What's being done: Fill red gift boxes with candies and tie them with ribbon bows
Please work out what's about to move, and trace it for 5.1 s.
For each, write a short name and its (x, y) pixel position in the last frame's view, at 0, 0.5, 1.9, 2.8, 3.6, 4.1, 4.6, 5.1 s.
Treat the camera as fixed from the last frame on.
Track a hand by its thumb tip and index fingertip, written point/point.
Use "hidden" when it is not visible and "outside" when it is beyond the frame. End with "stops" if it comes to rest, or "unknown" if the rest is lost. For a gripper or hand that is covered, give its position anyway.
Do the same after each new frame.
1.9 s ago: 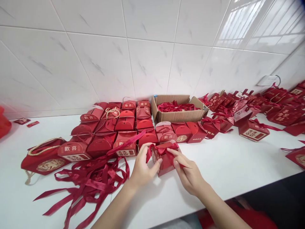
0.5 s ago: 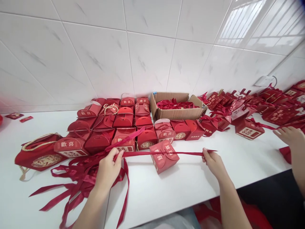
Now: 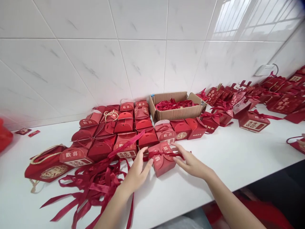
pinkish-red gift box with gold characters: (162, 159) (162, 161) (164, 164) (204, 158) (241, 126) stops
red satin ribbon: (161, 153) (162, 156) (164, 160) (207, 149) (247, 118) stops
red gift box with round gold emblem: (195, 128) (195, 128) (195, 128) (195, 128) (195, 128) (202, 139) (166, 162) (167, 160)
red satin ribbon: hidden hidden hidden hidden hidden (127, 170) (130, 169) (154, 181)
left hand: (150, 158)/(147, 147) (146, 158)/(144, 169) (145, 155)/(147, 154) (126, 169)/(125, 160) (130, 180)/(128, 170) (128, 175)/(124, 178) (128, 178)/(130, 181) (159, 197)/(158, 208)
right hand: (177, 157)/(174, 143) (184, 154)/(184, 160) (179, 164)/(184, 166) (210, 168)/(219, 147) (203, 135)/(217, 123) (203, 143)/(210, 129) (172, 172)/(171, 151) (166, 184)/(164, 189)

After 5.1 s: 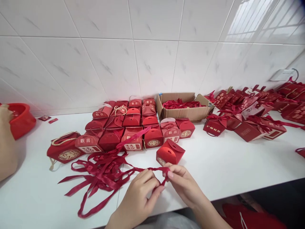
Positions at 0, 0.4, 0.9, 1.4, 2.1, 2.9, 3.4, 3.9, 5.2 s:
red satin ribbon: (157, 170) (180, 164) (189, 162) (199, 181) (195, 182) (183, 184) (182, 177) (178, 180) (167, 152)
left hand: (161, 184)/(159, 194) (149, 172)/(147, 181) (151, 175)/(150, 183) (170, 157)/(159, 142) (172, 158)/(171, 145) (171, 143)/(173, 145) (171, 152)/(165, 143) (156, 156)/(152, 150) (142, 129)/(142, 139)
right hand: (168, 173)/(166, 178) (217, 151)/(216, 156) (252, 140)/(253, 134) (203, 133)/(204, 137) (181, 147)/(187, 149) (174, 142)/(171, 144) (189, 129)/(188, 136) (166, 152)/(169, 157) (181, 175)/(185, 179)

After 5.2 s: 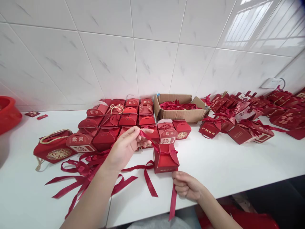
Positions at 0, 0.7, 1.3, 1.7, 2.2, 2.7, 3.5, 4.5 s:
red satin ribbon: (164, 153) (160, 149) (163, 153) (162, 153) (167, 128) (172, 130) (165, 140) (165, 152)
left hand: (140, 129)/(139, 139) (125, 114)/(126, 122) (139, 124)/(137, 117) (142, 123)/(143, 115) (169, 120)/(167, 97) (169, 131)/(169, 129) (138, 135)/(140, 135) (147, 148)/(146, 156)
right hand: (177, 176)/(181, 180) (178, 151)/(175, 159) (194, 130)/(186, 130) (176, 123)/(169, 125) (173, 119)/(168, 132) (171, 125)/(167, 128) (199, 137)/(198, 138) (179, 157)/(182, 160)

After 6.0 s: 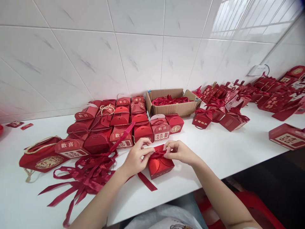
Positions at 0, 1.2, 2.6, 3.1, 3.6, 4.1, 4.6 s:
red gift box with round gold emblem: (160, 163) (224, 129) (233, 134) stops
red satin ribbon: (159, 153) (229, 122) (252, 135) stops
red gift box with round gold emblem: (175, 123) (175, 123) (170, 156) (166, 163) stops
red satin ribbon: (144, 179) (144, 179) (145, 169) (147, 158) (156, 156) (156, 154) (158, 149)
left hand: (151, 152)/(156, 154) (119, 184)/(118, 174) (144, 166)/(147, 165) (154, 155)/(152, 159) (160, 152)/(156, 156) (160, 152)/(158, 154) (161, 147)/(162, 144)
right hand: (164, 157)/(167, 159) (206, 133)/(223, 118) (171, 165)/(177, 143) (169, 166)/(169, 148) (168, 157)/(166, 153) (164, 155)/(161, 153) (168, 148)/(166, 151)

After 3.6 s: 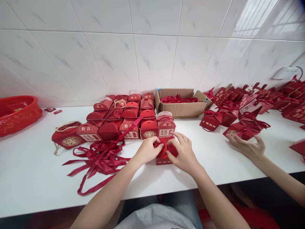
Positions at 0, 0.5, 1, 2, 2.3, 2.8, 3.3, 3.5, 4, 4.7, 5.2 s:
red satin ribbon: (158, 146) (158, 144) (160, 139) (164, 142) (165, 143) (166, 144) (175, 149) (173, 147) (171, 143) (153, 149) (148, 147)
left hand: (163, 144)/(159, 147) (163, 143)/(161, 145) (164, 138)/(165, 136) (170, 137)/(169, 143) (170, 137)/(168, 144) (169, 138)/(168, 144) (172, 140)/(170, 147) (173, 141)/(173, 146) (147, 146)/(150, 144) (139, 156)/(138, 162) (130, 130)/(130, 137)
right hand: (170, 150)/(169, 146) (166, 147)/(163, 145) (170, 140)/(168, 143) (169, 155)/(170, 139) (169, 156)/(170, 139) (169, 156)/(170, 139) (179, 145)/(177, 152) (175, 145)/(175, 152) (197, 130)/(196, 135) (178, 157)/(174, 163) (194, 141)/(191, 145)

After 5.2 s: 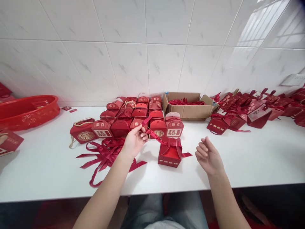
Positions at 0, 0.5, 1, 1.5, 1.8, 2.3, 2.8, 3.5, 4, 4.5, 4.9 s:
red satin ribbon: (160, 140) (169, 143) (174, 142) (178, 140) (178, 141) (177, 140) (179, 121) (177, 111) (177, 112) (173, 120) (175, 118)
left hand: (142, 125)/(143, 131) (145, 120)/(150, 124) (144, 125)/(154, 131) (139, 128)/(137, 133) (145, 114)/(146, 115) (170, 107)/(167, 104) (179, 106)/(175, 107) (176, 111)/(176, 113) (175, 111)/(181, 113) (174, 121)/(176, 122) (173, 114)/(175, 109)
right hand: (203, 137)/(200, 141) (190, 152)/(188, 152) (203, 135)/(201, 138) (215, 128)/(213, 128) (212, 121)/(213, 122) (205, 108)/(204, 111) (184, 105)/(183, 107) (186, 105)/(184, 115) (189, 109)/(185, 119) (179, 111)/(182, 112) (179, 116)/(176, 112)

